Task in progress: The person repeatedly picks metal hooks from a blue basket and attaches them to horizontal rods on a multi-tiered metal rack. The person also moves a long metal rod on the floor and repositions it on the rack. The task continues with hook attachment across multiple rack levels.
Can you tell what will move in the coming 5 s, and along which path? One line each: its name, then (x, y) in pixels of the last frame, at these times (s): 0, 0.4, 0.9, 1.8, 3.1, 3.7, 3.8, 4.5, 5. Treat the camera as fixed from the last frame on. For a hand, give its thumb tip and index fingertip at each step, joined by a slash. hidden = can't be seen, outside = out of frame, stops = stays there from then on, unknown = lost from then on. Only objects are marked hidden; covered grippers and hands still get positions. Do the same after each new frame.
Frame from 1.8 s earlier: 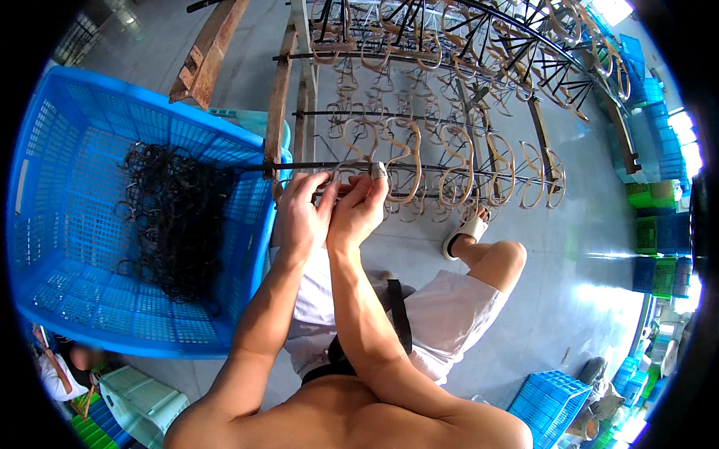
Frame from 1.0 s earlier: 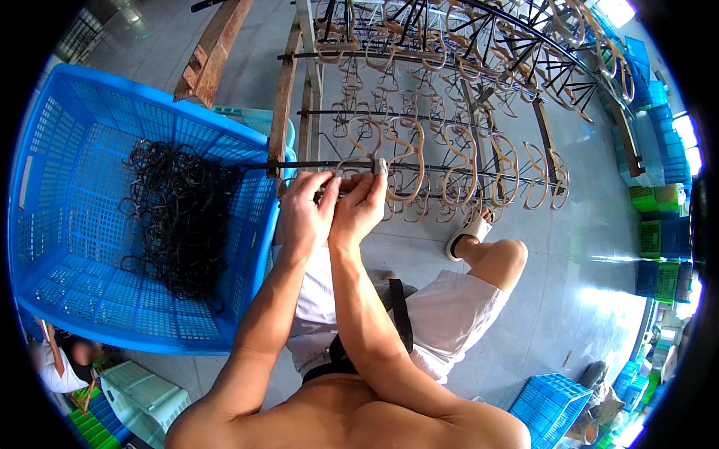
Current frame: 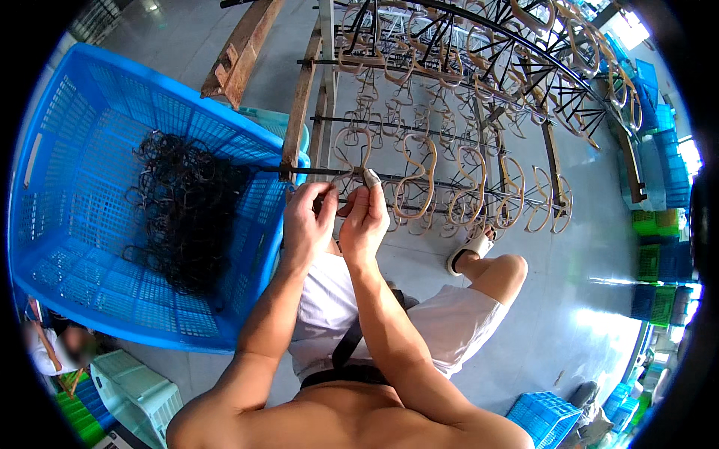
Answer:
brown eyeglass frame: hidden hidden hidden hidden (511, 286) (571, 205) (570, 205) (573, 206) (566, 199)
left hand: (333, 192)/(330, 187) (334, 192)/(332, 191) (334, 186)/(337, 187) (317, 218)/(318, 209) (381, 235)/(392, 236) (207, 247)/(195, 249) (204, 247)/(194, 249) (192, 244)/(189, 243) (162, 253)/(159, 248)
right hand: (362, 189)/(357, 185) (361, 186)/(356, 183) (366, 183)/(361, 181) (363, 212)/(357, 218) (485, 279)/(483, 276) (557, 214)/(558, 207) (555, 212)/(556, 205) (547, 210)/(552, 199) (543, 212)/(549, 197)

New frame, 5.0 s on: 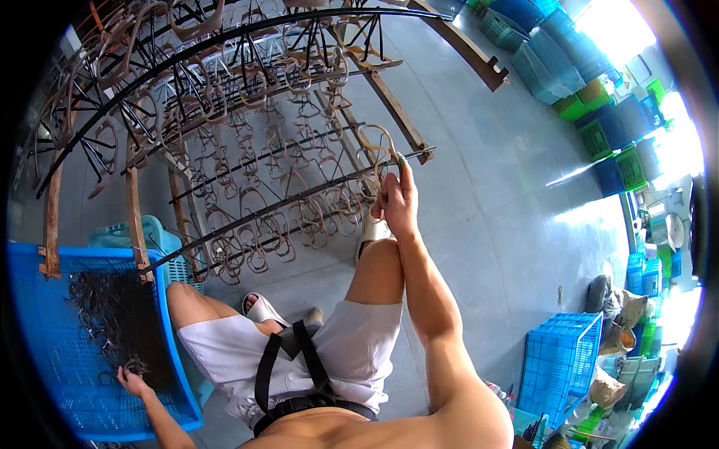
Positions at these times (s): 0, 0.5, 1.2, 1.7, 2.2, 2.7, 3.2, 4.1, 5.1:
brown eyeglass frame: hidden hidden hidden hidden hidden (127, 327) (128, 352) (138, 314) (268, 221)
brown eyeglass frame: (135, 367) (136, 343) (137, 346) (127, 347) (130, 344) (133, 358) (136, 374) (115, 356) (189, 339)
left hand: (123, 367)/(120, 363) (131, 336)/(128, 334) (137, 337)/(135, 337) (120, 342)/(123, 349) (118, 339)/(122, 342) (122, 365)/(127, 361) (129, 386)/(137, 381) (116, 362)/(114, 355) (200, 358)/(198, 353)
right hand: (392, 178)/(395, 156) (387, 179)/(390, 157) (392, 175)/(398, 156) (381, 174)/(391, 158) (395, 171)/(397, 157) (192, 327)/(187, 319) (140, 361)/(104, 333) (158, 315)/(158, 313) (289, 244)/(274, 246)

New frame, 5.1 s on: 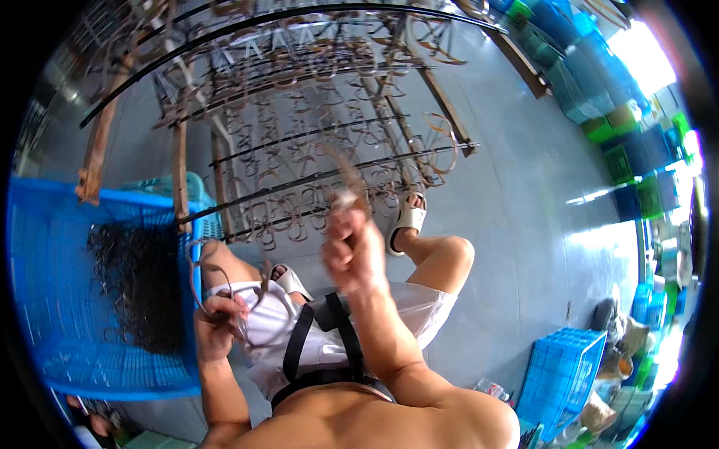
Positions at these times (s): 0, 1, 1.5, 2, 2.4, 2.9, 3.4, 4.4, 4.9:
brown eyeglass frame: (346, 180) (404, 144) (403, 145) (402, 145) (399, 144) (404, 145) (390, 151) (403, 150) (403, 150)
brown eyeglass frame: hidden hidden hidden hidden hidden hidden hidden (353, 210) (372, 156)
brown eyeglass frame: (230, 292) (292, 296) (290, 295) (290, 294) (290, 294) (289, 293) (292, 298) (250, 258) (296, 263)
left hand: (240, 314)/(238, 308) (289, 313)/(286, 305) (287, 314)/(285, 305) (287, 313)/(284, 304) (286, 312)/(285, 305) (288, 311)/(285, 304) (291, 309)/(288, 302) (289, 273)/(292, 262) (283, 292)/(287, 286)
right hand: (363, 204)/(347, 205) (422, 158)/(415, 155) (426, 157)/(417, 158) (424, 156)/(419, 155) (423, 156)/(418, 151) (424, 157)/(418, 154) (408, 161)/(403, 155) (361, 232)/(357, 216) (379, 170)/(376, 169)

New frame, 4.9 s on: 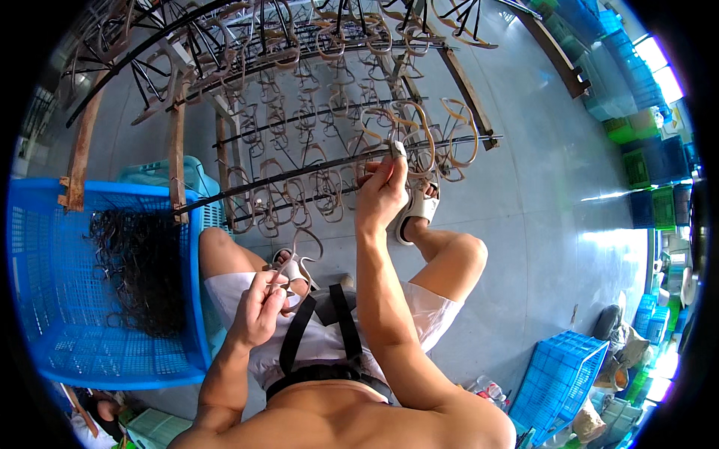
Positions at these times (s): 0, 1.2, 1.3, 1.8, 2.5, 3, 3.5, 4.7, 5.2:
brown eyeglass frame: (379, 144) (367, 144) (370, 145) (353, 150) stops
brown eyeglass frame: hidden hidden hidden hidden (291, 285) (324, 151) (317, 156) (295, 162) (307, 160)
brown eyeglass frame: (292, 260) (295, 269) (292, 268) (295, 274) (265, 278) (254, 274) (253, 265) (260, 260) (262, 259)
left hand: (278, 291)/(282, 284) (278, 286)/(288, 281) (275, 286)/(285, 281) (281, 285)/(291, 277) (260, 284)/(275, 269) (237, 273)/(242, 258) stops
right hand: (386, 159)/(383, 158) (377, 158)/(374, 153) (379, 158)/(373, 157) (368, 161)/(362, 158) (330, 239)/(329, 229) (336, 173)/(341, 158) (329, 169)/(330, 162) (313, 173)/(311, 162) (320, 172)/(325, 156)

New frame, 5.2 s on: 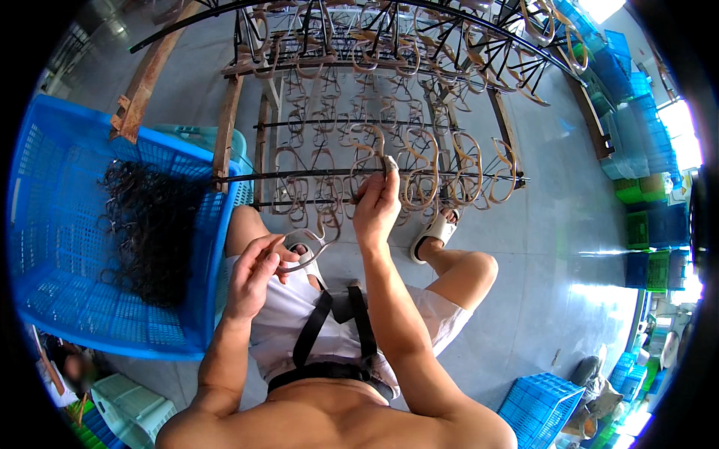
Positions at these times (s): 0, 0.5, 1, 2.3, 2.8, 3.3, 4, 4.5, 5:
brown eyeglass frame: (307, 246) (329, 198) (330, 163) (316, 162) (301, 165) (316, 163) (308, 167) stops
brown eyeglass frame: hidden hidden hidden hidden hidden hidden (200, 180) (278, 166) (275, 168)
left hand: (275, 254)/(282, 238) (271, 248)/(275, 229) (197, 224)/(187, 219) (194, 243)/(192, 243) (182, 240)/(178, 247) (182, 244)/(183, 246) (180, 204)/(178, 196) (255, 189)/(247, 177) (257, 187)/(244, 175)
right hand: (376, 177)/(382, 163) (333, 238)/(337, 210) (337, 182)/(342, 172) (331, 177)/(324, 174) (311, 183)/(314, 168) (321, 184)/(328, 172) (269, 216)/(267, 211) (282, 185)/(289, 179) (278, 188)/(280, 187)

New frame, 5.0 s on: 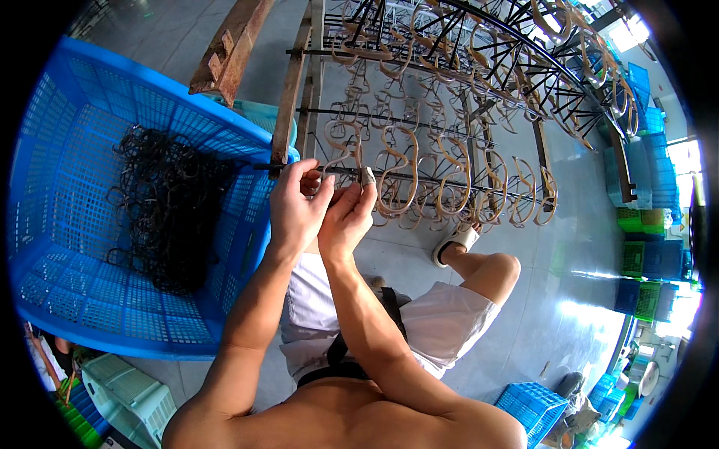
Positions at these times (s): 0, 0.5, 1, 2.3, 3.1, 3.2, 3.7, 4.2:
brown eyeglass frame: (344, 161) (344, 160) (329, 158) (318, 158) hidden hidden hidden hidden
black metal rod with prongs: (426, 178) (426, 178) (426, 178) (422, 173) (420, 165) stops
black metal rod loaded with eyeglass frames: (485, 15) (485, 15) (485, 15) (485, 15) (485, 15) (483, 25) (524, 91) (495, 94)
left hand: (330, 179)/(316, 164) (330, 177)/(317, 164) (313, 174)/(308, 166) (291, 131)/(295, 138) outside outside (258, 31)/(237, 25) (260, 47)/(240, 27)
right hand: (353, 183)/(353, 182) (352, 183)/(350, 182) (330, 183)/(330, 179) (406, 266)/(400, 247) (617, 154)/(627, 138) (597, 125)/(605, 110) (622, 182)/(621, 179) (618, 177)/(621, 170)

